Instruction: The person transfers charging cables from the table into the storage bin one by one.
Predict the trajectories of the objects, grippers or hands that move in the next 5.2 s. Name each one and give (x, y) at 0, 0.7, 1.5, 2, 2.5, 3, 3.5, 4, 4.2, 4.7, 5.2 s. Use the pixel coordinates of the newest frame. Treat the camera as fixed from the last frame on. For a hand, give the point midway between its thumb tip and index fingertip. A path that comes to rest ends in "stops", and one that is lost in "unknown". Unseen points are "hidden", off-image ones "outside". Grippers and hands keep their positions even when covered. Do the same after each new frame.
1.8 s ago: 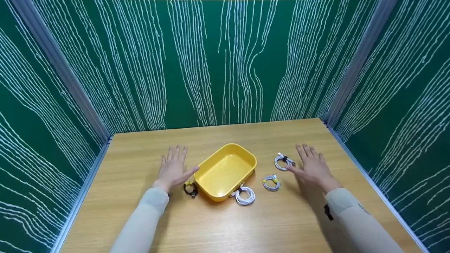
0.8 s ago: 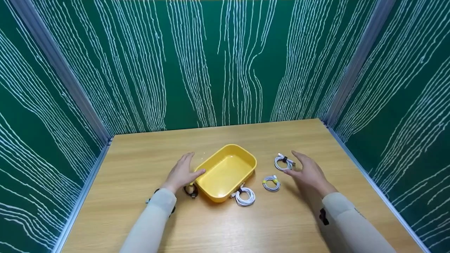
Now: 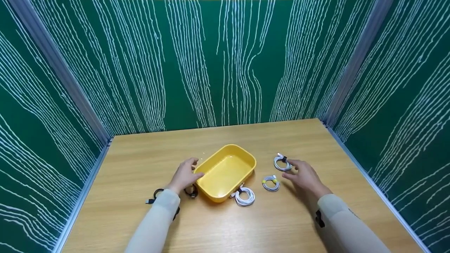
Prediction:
small white cable coil with black strap: (282, 163) (282, 163) (282, 163) (281, 162) (281, 162) (280, 163) (275, 158) (267, 155) (264, 154) (254, 155) (245, 156)
right hand: (293, 166) (290, 165) (288, 166) (287, 167) (287, 168) (287, 169) (283, 163) (277, 160) (273, 160) (264, 162) (256, 163)

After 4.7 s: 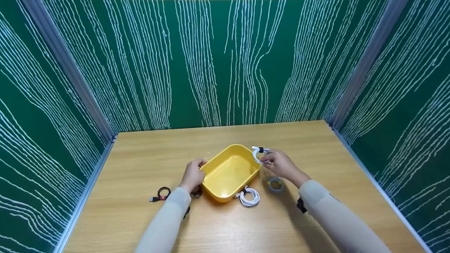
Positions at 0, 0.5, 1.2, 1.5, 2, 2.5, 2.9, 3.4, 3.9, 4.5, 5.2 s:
small white cable coil with black strap: (260, 155) (251, 157) (243, 162) (241, 164) (241, 169) (242, 171) stops
right hand: (270, 163) (262, 164) (255, 167) (254, 169) (251, 173) (253, 175) (252, 173) (255, 164) (262, 163) (273, 165) (281, 170)

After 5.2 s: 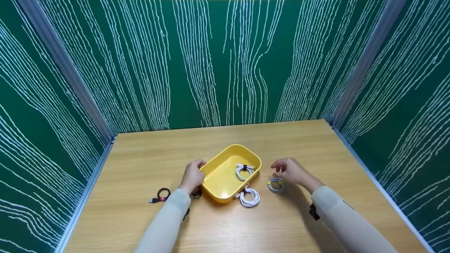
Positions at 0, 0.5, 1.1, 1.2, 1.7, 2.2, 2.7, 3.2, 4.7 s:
white cable coil with yellow strap: (276, 185) (276, 185) (276, 185) (276, 185) (276, 185) (276, 185) (276, 180) (275, 174) (254, 165)
right hand: (281, 170) (283, 173) (285, 178) (285, 179) (284, 179) (285, 179) (285, 174) (284, 167) (262, 159)

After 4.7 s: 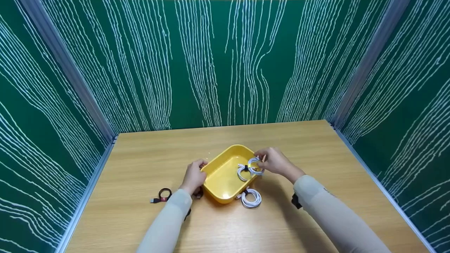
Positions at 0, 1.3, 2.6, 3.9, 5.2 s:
white cable coil with yellow strap: (256, 166) (239, 173) (236, 183) stops
right hand: (264, 159) (247, 165) (245, 177) (252, 170) (264, 186)

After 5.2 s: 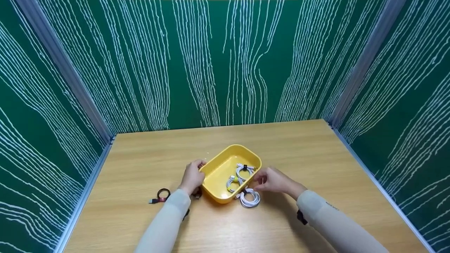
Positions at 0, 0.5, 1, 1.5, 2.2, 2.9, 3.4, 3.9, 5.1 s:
thick white cable coil with black strap: (250, 197) (250, 197) (249, 198) (249, 199) (251, 200) (256, 201) (253, 191) (246, 179) (228, 180)
right hand: (262, 185) (260, 193) (257, 196) (258, 197) (261, 195) (260, 193) (257, 183) (252, 169) (235, 170)

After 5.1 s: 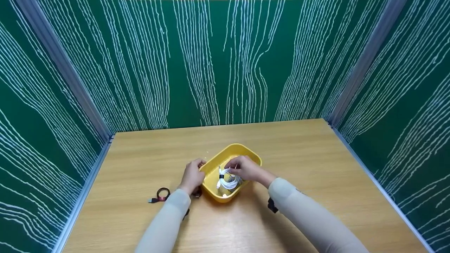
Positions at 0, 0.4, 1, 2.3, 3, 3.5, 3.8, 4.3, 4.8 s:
thick white cable coil with black strap: (229, 179) (226, 184) (224, 187) stops
right hand: (235, 170) (232, 175) (229, 180) (238, 170) (251, 162) (260, 157) (264, 156) stops

